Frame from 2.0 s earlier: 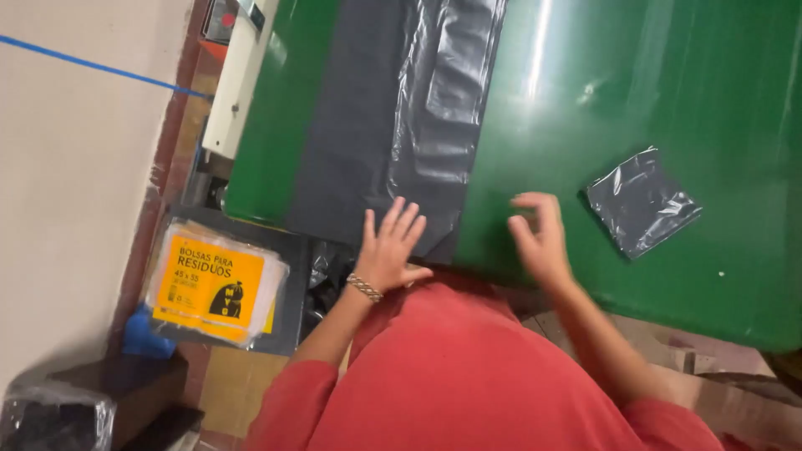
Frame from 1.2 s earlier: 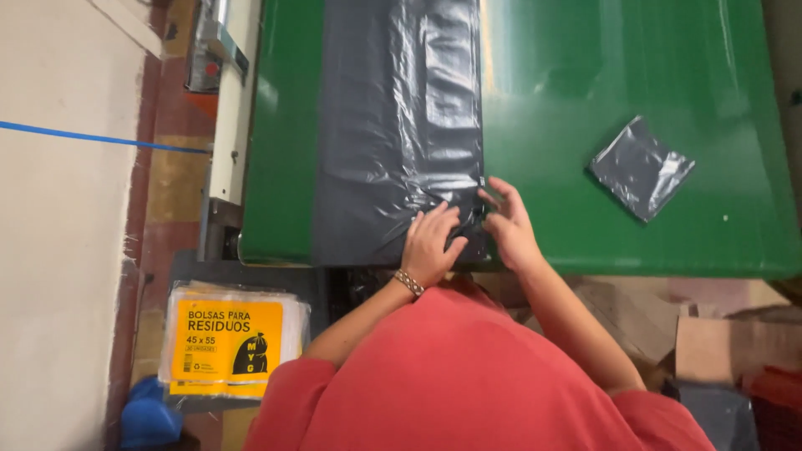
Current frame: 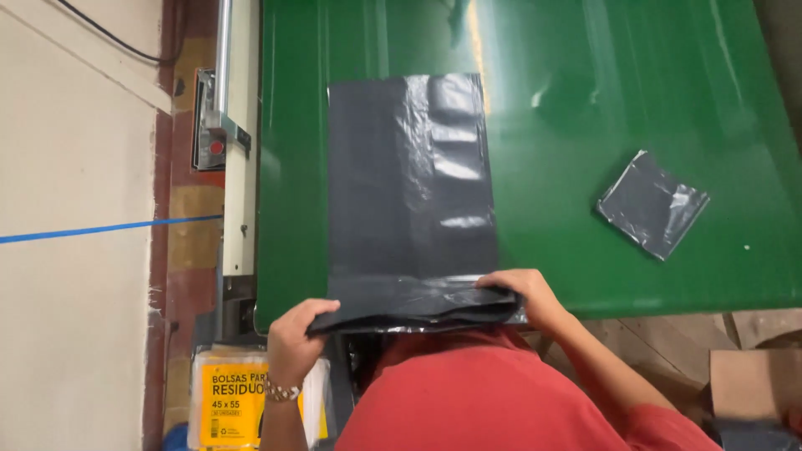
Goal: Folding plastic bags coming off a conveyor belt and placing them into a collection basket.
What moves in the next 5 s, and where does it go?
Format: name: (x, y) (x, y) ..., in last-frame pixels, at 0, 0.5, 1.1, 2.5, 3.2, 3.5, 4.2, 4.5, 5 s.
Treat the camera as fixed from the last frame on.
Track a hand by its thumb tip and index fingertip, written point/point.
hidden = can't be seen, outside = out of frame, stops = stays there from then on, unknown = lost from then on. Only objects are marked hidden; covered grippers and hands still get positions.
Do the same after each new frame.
black plastic bag: (411, 207) (411, 148) (413, 154) (407, 191) (442, 207) (447, 203) (618, 212) (664, 199) (652, 203)
left hand: (323, 319)/(336, 306) (343, 108)/(332, 103) (401, 138)/(403, 138) (362, 236)/(350, 196) (384, 171)/(402, 202) (418, 188)/(403, 193) (598, 200)/(580, 190) (640, 176)/(620, 174) (632, 184)/(618, 164)
right hand: (500, 296)/(479, 289) (462, 105)/(464, 102) (447, 101)/(451, 87) (452, 187)/(468, 147) (449, 249)/(439, 244) (461, 229)/(458, 224) (626, 228)/(650, 221) (680, 218)/(736, 200) (666, 222)/(733, 192)

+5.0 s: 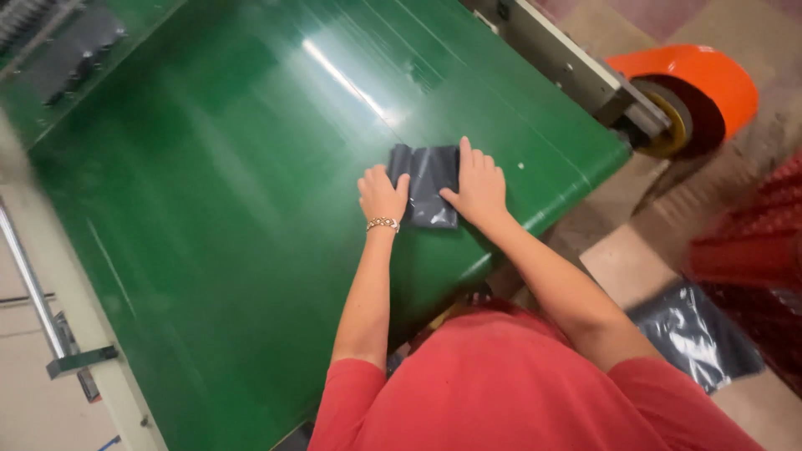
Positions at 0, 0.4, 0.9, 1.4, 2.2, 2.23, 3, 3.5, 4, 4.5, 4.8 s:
black plastic bag: (426, 185) (443, 247) (490, 389) (665, 370) (707, 347) (707, 344) hidden hidden hidden hidden hidden
black plastic bag: hidden hidden hidden hidden hidden hidden (85, 187) (85, 187) (198, 344) (197, 344) (180, 382)
left hand: (407, 178)/(384, 171) (434, 256)/(427, 239) (504, 360)/(502, 315) (617, 348)/(607, 334) (716, 352)/(710, 301) (717, 352)/(710, 300) (463, 397)/(451, 361) (330, 420)/(309, 392) (320, 401)/(290, 382) (265, 439)/(266, 425) outside
right hand: (443, 195)/(465, 141) (441, 267)/(432, 187) (519, 374)/(517, 374) (708, 387)/(702, 390) (732, 346)/(731, 363) (733, 346)/(731, 364) (490, 351)/(499, 340) (332, 362)/(330, 340) (322, 320)/(344, 305) (315, 361)/(301, 320) (327, 380)/(326, 378)

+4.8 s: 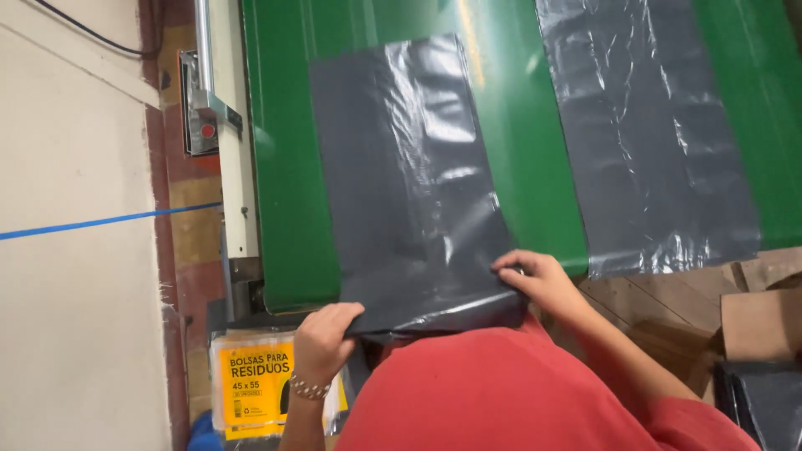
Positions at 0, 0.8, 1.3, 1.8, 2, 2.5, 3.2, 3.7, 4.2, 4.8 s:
black plastic bag: (411, 188) (402, 154) (403, 156) (405, 190) (404, 191) (414, 195) (437, 207) (422, 198) stops
black plastic bag: (649, 125) (649, 125) (649, 125) (649, 125) (649, 125) (649, 125) (649, 125) (649, 125) (625, 143) (627, 143)
left hand: (348, 335)/(361, 309) (329, 127)/(313, 122) (401, 144)/(402, 145) (306, 185)/(316, 185) (337, 201)/(318, 186) (416, 214)/(383, 178) (398, 188)/(413, 221) (401, 187)/(384, 190) (587, 280)/(649, 245) (617, 195)/(639, 199)
right hand: (502, 273)/(494, 271) (453, 98)/(466, 80) (434, 101)/(443, 84) (487, 191)/(474, 187) (486, 197)/(476, 191) (406, 209)/(416, 159) (442, 255)/(435, 256) (500, 235)/(480, 242) (630, 262)/(625, 264) (744, 230)/(751, 221)

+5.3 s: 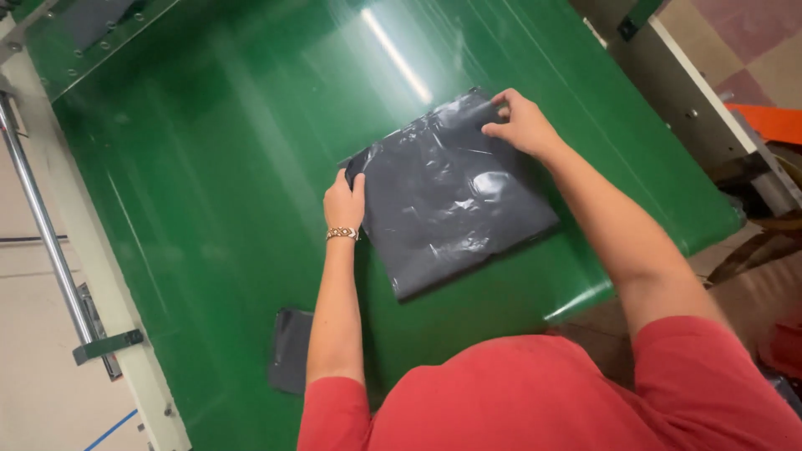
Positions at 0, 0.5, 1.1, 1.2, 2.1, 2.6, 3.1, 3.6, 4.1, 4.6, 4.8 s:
black plastic bag: (445, 194) (445, 196) (451, 227) (451, 227) (459, 225) (491, 238) (503, 225) (504, 251) (328, 325) (342, 323) (337, 350)
left hand: (359, 174)/(355, 181) (425, 203)/(403, 185) (357, 235)/(387, 226) (364, 246)/(367, 238) (418, 289)/(413, 288) (426, 226)/(450, 264) (468, 224)/(449, 230) (447, 326)/(431, 311) (265, 357)/(257, 363) (303, 339)/(279, 325) (308, 368)/(300, 354)
right hand: (484, 131)/(493, 106) (458, 125)/(463, 102) (533, 231)/(520, 229) (534, 233)/(521, 228) (453, 274)/(440, 241) (509, 290)/(496, 285) (533, 246)/(526, 243) (504, 273)/(529, 232) (333, 345)/(333, 325) (344, 349)/(339, 319) (317, 385)/(317, 337)

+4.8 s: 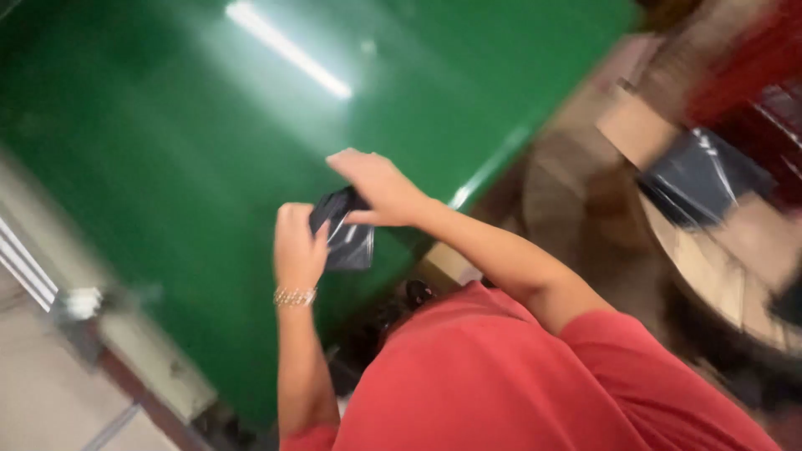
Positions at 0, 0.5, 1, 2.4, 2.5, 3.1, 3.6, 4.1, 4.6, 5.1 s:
stack of folded black bags: (702, 179) (702, 179) (702, 179) outside outside outside outside (799, 35) outside outside
black plastic bag: (343, 229) (591, 199) (723, 176) hidden hidden hidden hidden hidden hidden hidden
left hand: (324, 223)/(312, 209) (570, 170)/(548, 145) (689, 158)/(677, 158) outside outside outside outside outside outside outside
right hand: (340, 219)/(328, 159) (622, 195)/(625, 184) (754, 181)/(752, 179) outside outside outside outside outside (795, 30)/outside outside

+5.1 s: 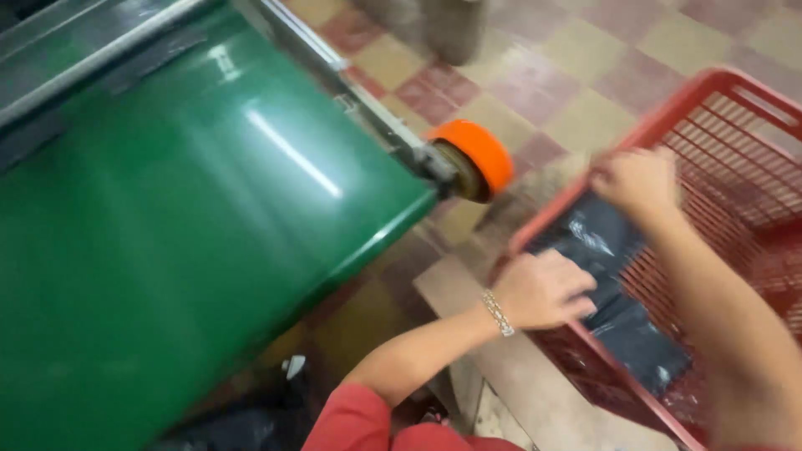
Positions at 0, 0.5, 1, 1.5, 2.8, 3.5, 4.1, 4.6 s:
black plastic bag: hidden (83, 128) (83, 128) (195, 227) (238, 208) (214, 194) (224, 215) (224, 214)
left hand: (595, 302)/(587, 287) (295, 400)/(290, 393) (226, 386)/(219, 366) (273, 345)/(267, 304) (173, 196)/(169, 199) (200, 199)/(217, 197) (185, 258)/(174, 257) (251, 224)/(233, 207)
right hand: (596, 177)/(602, 181) (404, 330)/(413, 333) (306, 291)/(307, 281) (353, 245)/(384, 235) (248, 162)/(263, 133) (233, 154)/(235, 146) (302, 190)/(280, 191) (214, 227)/(210, 204)

